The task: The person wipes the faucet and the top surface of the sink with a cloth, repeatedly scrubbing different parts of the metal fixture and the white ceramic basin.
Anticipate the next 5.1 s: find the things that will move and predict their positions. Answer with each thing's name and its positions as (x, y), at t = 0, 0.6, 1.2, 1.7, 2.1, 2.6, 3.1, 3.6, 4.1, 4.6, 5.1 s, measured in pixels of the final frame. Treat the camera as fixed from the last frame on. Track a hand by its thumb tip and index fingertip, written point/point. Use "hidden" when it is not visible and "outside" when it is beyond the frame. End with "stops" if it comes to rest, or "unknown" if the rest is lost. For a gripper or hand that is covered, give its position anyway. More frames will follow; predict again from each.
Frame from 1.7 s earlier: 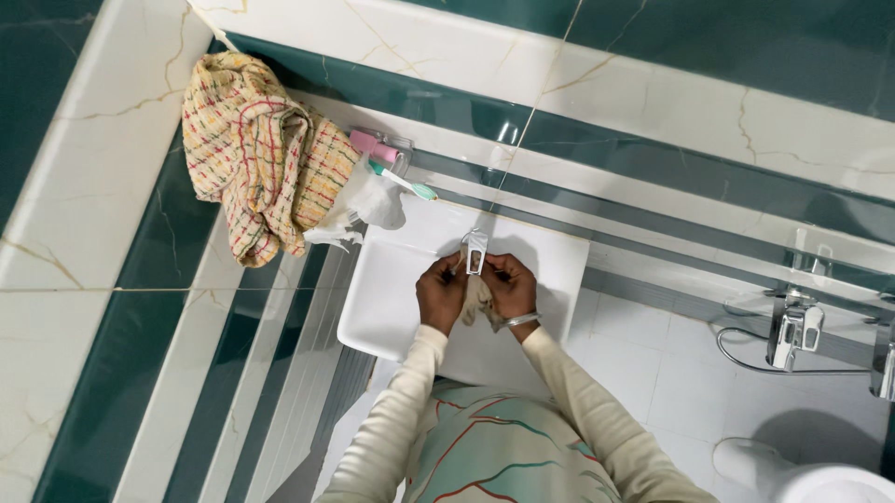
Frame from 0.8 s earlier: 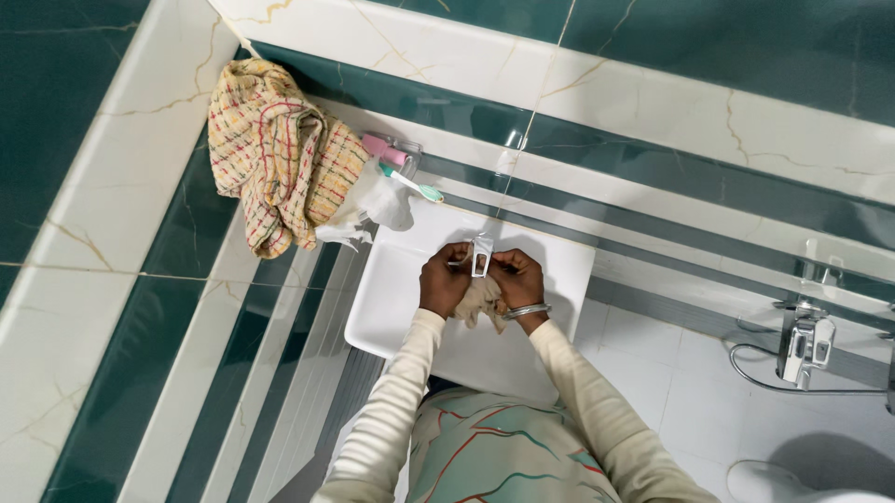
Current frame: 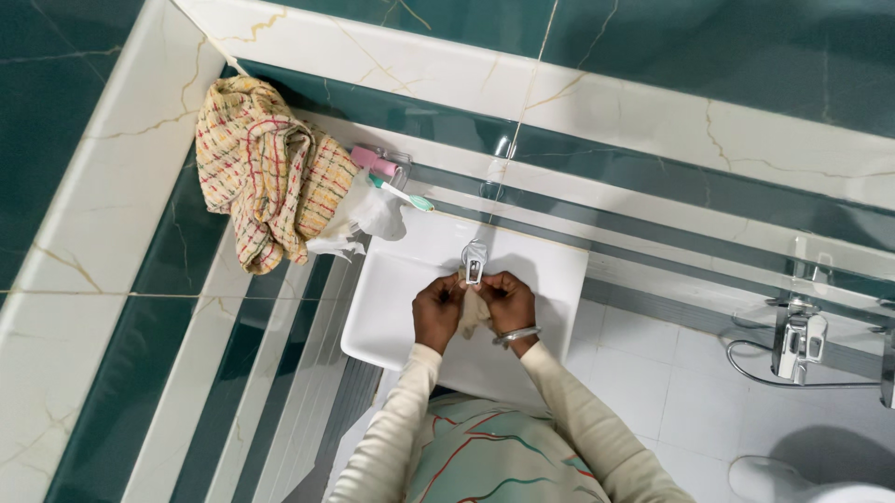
beige cleaning cloth: (473, 309) (467, 318) (471, 326) (473, 302) (462, 301) (472, 313) (464, 300) (465, 310) (453, 265) (474, 247) (474, 276)
left hand: (464, 285)/(461, 279) (458, 282)/(455, 277) (463, 299)/(457, 291) (460, 257)/(456, 250) (459, 295)/(456, 287) (470, 268)/(465, 244) (463, 296)/(454, 278) (454, 306)/(451, 297) (440, 251)/(418, 241) (461, 256)/(459, 237) (471, 241)/(478, 234)
right hand: (476, 284)/(481, 283) (468, 283)/(478, 285) (472, 306)/(479, 305) (475, 259)/(486, 259) (464, 301)/(474, 279) (480, 277)/(492, 244) (472, 314)/(475, 292) (470, 304)/(481, 289) (444, 243)/(473, 247) (485, 244)/(498, 218) (467, 217)/(474, 234)

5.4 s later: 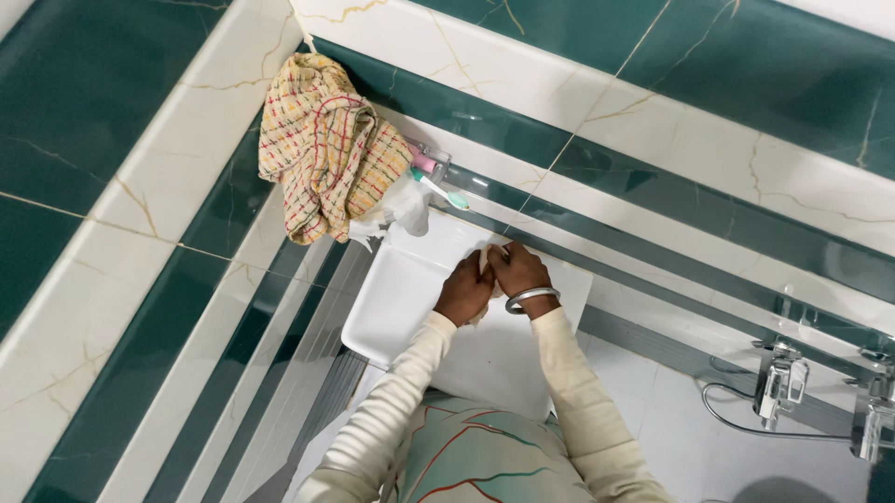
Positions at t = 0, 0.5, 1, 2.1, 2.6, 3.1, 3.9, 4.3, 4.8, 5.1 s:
beige cleaning cloth: (488, 277) (488, 290) (486, 287) (490, 285) (481, 294) (481, 297) (487, 287) (489, 282) (488, 293) (496, 261)
left hand: (489, 267)/(485, 259) (500, 261)/(497, 257) (502, 254)/(508, 252) (508, 265)/(500, 250) (505, 266)/(509, 264) (504, 267)/(506, 261) (499, 259)/(494, 262) (499, 259)/(493, 250) (502, 259)/(502, 260) (495, 274)/(485, 247)
right hand: (497, 250)/(503, 257) (489, 243)/(492, 256) (490, 239)/(483, 253) (496, 251)/(493, 259) (496, 247)/(484, 261) (492, 249)/(483, 257) (492, 240)/(489, 255) (491, 246)/(501, 263) (491, 245)/(481, 259) (493, 262)/(499, 251)

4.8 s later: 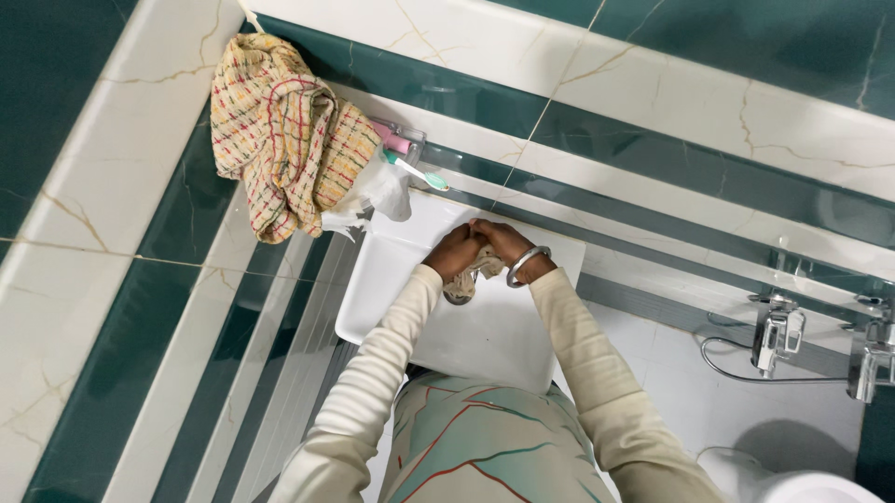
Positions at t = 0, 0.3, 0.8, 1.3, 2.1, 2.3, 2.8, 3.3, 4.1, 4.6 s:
beige cleaning cloth: (475, 270) (479, 236) (463, 251) (465, 279) (466, 288) (464, 281) (469, 289) (468, 288) (467, 296) (461, 299)
left hand: (486, 233)/(486, 234) (479, 251)/(467, 223) (471, 276)/(459, 250) (468, 313)/(463, 281) (464, 275)/(457, 256) (462, 279)/(452, 260) (470, 258)/(471, 223) (462, 258)/(465, 225) (464, 277)/(461, 255) (457, 298)/(452, 280)
right hand: (473, 220)/(464, 235) (476, 237)/(482, 225) (478, 268)/(474, 241) (475, 310)/(480, 283) (473, 278)/(475, 262) (468, 277)/(470, 263) (480, 259)/(496, 231) (476, 257)/(491, 225) (470, 274)/(473, 253) (467, 293)/(463, 280)

